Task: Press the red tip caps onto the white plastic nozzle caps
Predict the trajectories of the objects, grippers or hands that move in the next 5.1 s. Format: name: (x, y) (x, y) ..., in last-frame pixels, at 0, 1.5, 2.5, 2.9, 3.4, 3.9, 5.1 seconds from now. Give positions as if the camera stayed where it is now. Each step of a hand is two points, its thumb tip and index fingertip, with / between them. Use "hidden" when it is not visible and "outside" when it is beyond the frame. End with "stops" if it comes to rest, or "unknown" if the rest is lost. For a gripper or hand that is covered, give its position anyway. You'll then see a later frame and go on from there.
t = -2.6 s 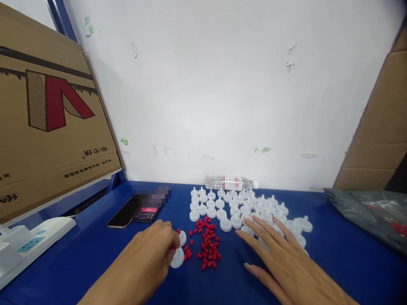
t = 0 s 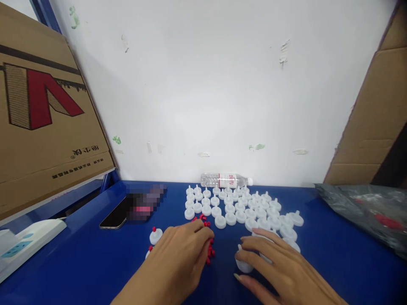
white plastic nozzle cap: (244, 260) (252, 264) (169, 223) stops
white plastic nozzle cap: hidden hidden hidden hidden (246, 228) (241, 233) (239, 245)
left hand: (205, 242)/(211, 252) (224, 272)/(234, 269) (163, 216)/(170, 219) (172, 217)/(178, 215) (169, 228)/(177, 235) (176, 231)/(183, 238) (184, 238)/(190, 242)
right hand: (246, 269)/(238, 260) (256, 276)/(256, 289) (250, 252)/(241, 245) (247, 253)/(238, 237) (247, 259)/(237, 237) (244, 258)/(237, 234) (245, 262)/(238, 250)

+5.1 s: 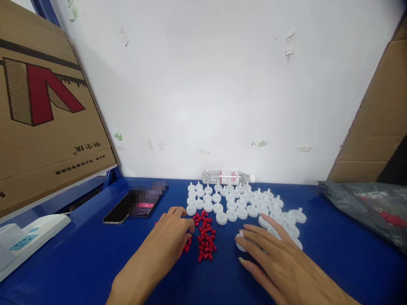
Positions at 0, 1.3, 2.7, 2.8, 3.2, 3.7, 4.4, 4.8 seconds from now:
white plastic nozzle cap: (242, 241) (247, 257) (258, 260) (256, 255) (193, 213) (183, 223) stops
white plastic nozzle cap: hidden (256, 235) (256, 235) (256, 235) (256, 235) (256, 240) (253, 248) (254, 248)
left hand: (185, 234)/(192, 237) (217, 243)/(229, 240) (234, 260)/(240, 269) (236, 256)/(241, 270) (187, 212)/(190, 216) (177, 217)/(183, 222) (174, 230)/(178, 237) (176, 240)/(185, 239)
right hand: (247, 258)/(240, 246) (253, 266)/(236, 249) (271, 268)/(260, 268) (267, 272)/(254, 263) (259, 249)/(243, 243) (256, 242)/(248, 238) (255, 247)/(252, 250) (255, 248)/(251, 251)

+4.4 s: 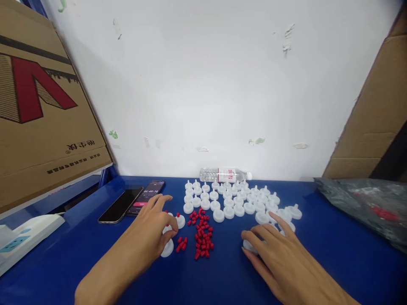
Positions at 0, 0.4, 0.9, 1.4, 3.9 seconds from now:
white plastic nozzle cap: (249, 245) (250, 245) (244, 244) (238, 247) (231, 248)
left hand: (171, 229)/(174, 236) (172, 238)/(182, 238) (180, 217)/(183, 223) (222, 249)/(231, 255) (222, 237)/(223, 250)
right hand: (251, 244)/(248, 247) (251, 245)/(247, 248) (263, 256)/(234, 249) (250, 257)/(236, 251) unknown

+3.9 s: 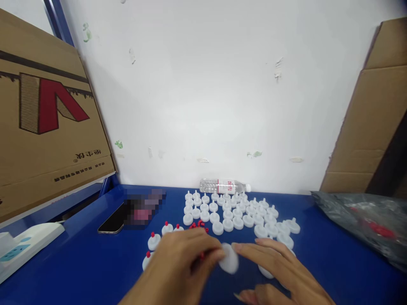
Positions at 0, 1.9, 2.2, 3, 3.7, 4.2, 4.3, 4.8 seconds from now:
white plastic nozzle cap: (229, 258) hidden hidden hidden (172, 220) stops
white plastic nozzle cap: (238, 223) (229, 229) (229, 229) (230, 234) (232, 239) (228, 239) stops
left hand: (220, 248)/(222, 261) (184, 253)/(187, 241) (179, 263)/(187, 254) (190, 238)/(193, 242) (214, 236)/(220, 235) (217, 238)/(222, 236) (217, 237)/(217, 237) (218, 235)/(211, 252)

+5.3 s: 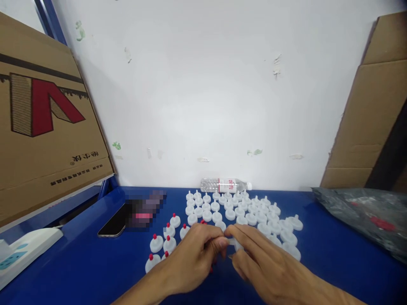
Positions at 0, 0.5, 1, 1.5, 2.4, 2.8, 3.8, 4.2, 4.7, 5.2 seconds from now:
white plastic nozzle cap: (185, 233) (185, 233) (185, 233) (185, 233) (185, 233) (186, 233) (182, 211) stops
white plastic nozzle cap: (235, 243) (240, 230) (238, 239) (234, 240) (172, 205) hidden hidden hidden hidden hidden
white plastic nozzle cap: hidden hidden hidden hidden (241, 222) (241, 222) (241, 222) (241, 222) (242, 222) (245, 230)
red tip cap: hidden hidden (223, 233) hidden hidden hidden hidden hidden (170, 206) (170, 206)
left hand: (233, 237)/(219, 260) (229, 229)/(226, 251) (220, 233)/(225, 245) (225, 235)/(224, 250) (180, 200)/(179, 206) (189, 227)/(192, 223) (180, 205)/(182, 210) unknown
right hand: (241, 254)/(239, 266) (239, 238)/(240, 226) (237, 250)/(231, 227) (236, 247)/(224, 230) (243, 227)/(236, 222) (241, 230)/(238, 228) (242, 233)/(237, 227) (242, 234)/(238, 229) (243, 234)/(240, 232) (239, 242)/(239, 236)

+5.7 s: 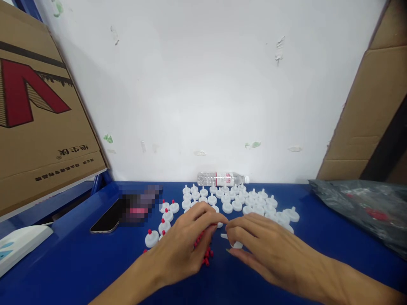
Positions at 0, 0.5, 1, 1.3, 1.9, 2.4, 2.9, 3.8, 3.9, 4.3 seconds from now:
white plastic nozzle cap: (235, 241) (234, 233) (233, 235) (234, 233) (238, 231) (236, 234) (210, 214) (180, 221) (181, 220) (187, 214)
left hand: (213, 228)/(232, 225) (221, 227)/(230, 228) (222, 224)/(225, 223) (221, 221)/(226, 223) (224, 223)/(226, 226) (219, 230)/(213, 248) (199, 210)/(197, 223) (179, 210)/(178, 215) (183, 206)/(183, 208) (186, 206)/(184, 211)
right hand: (234, 246)/(232, 247) (237, 240)/(240, 245) (235, 243)/(240, 248) (236, 242)/(243, 250) (241, 241)/(244, 247) (239, 244)/(239, 256) (235, 238)/(241, 241) (238, 222)/(238, 226) stops

